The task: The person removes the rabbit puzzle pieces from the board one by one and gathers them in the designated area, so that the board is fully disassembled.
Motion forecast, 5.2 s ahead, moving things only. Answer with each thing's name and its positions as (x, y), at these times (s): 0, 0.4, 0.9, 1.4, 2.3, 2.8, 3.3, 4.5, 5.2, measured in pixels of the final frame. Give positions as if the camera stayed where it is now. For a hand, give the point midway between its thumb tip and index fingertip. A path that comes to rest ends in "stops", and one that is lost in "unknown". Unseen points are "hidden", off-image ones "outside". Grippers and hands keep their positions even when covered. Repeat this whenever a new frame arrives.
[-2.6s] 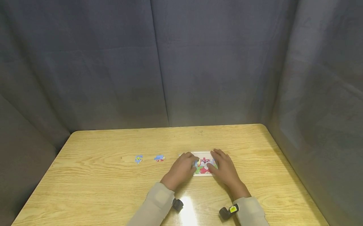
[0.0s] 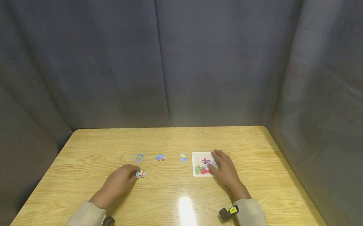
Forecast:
left hand: (143, 170) (140, 171) (139, 173) (138, 174) (156, 164) (182, 159) (201, 156) (205, 161) (205, 161)

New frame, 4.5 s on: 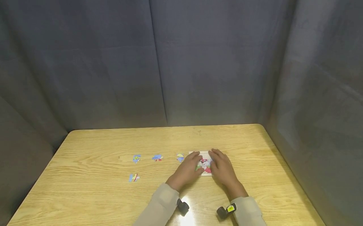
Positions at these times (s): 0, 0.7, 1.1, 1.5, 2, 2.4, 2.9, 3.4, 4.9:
rabbit face puzzle piece: (204, 161) (203, 162) (203, 161) (203, 161) (202, 161) (202, 161) (202, 161) (193, 164) (156, 175)
left hand: (202, 160) (202, 160) (202, 160) (201, 158) (200, 158) (200, 158) (200, 158) (192, 160) (157, 171)

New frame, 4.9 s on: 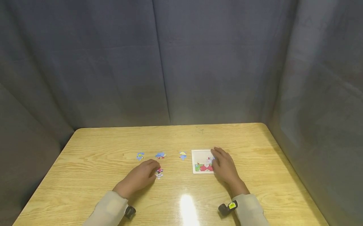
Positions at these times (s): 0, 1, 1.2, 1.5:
left hand: (160, 168) (170, 162) (177, 160) (190, 157)

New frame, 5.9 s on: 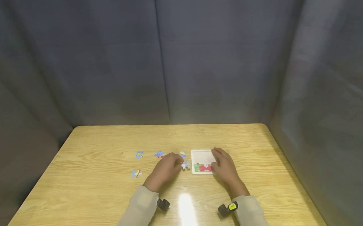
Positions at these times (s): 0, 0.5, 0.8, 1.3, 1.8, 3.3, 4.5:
left hand: (183, 162) (181, 164) (180, 165) (181, 165) (180, 165) (190, 162) (200, 165)

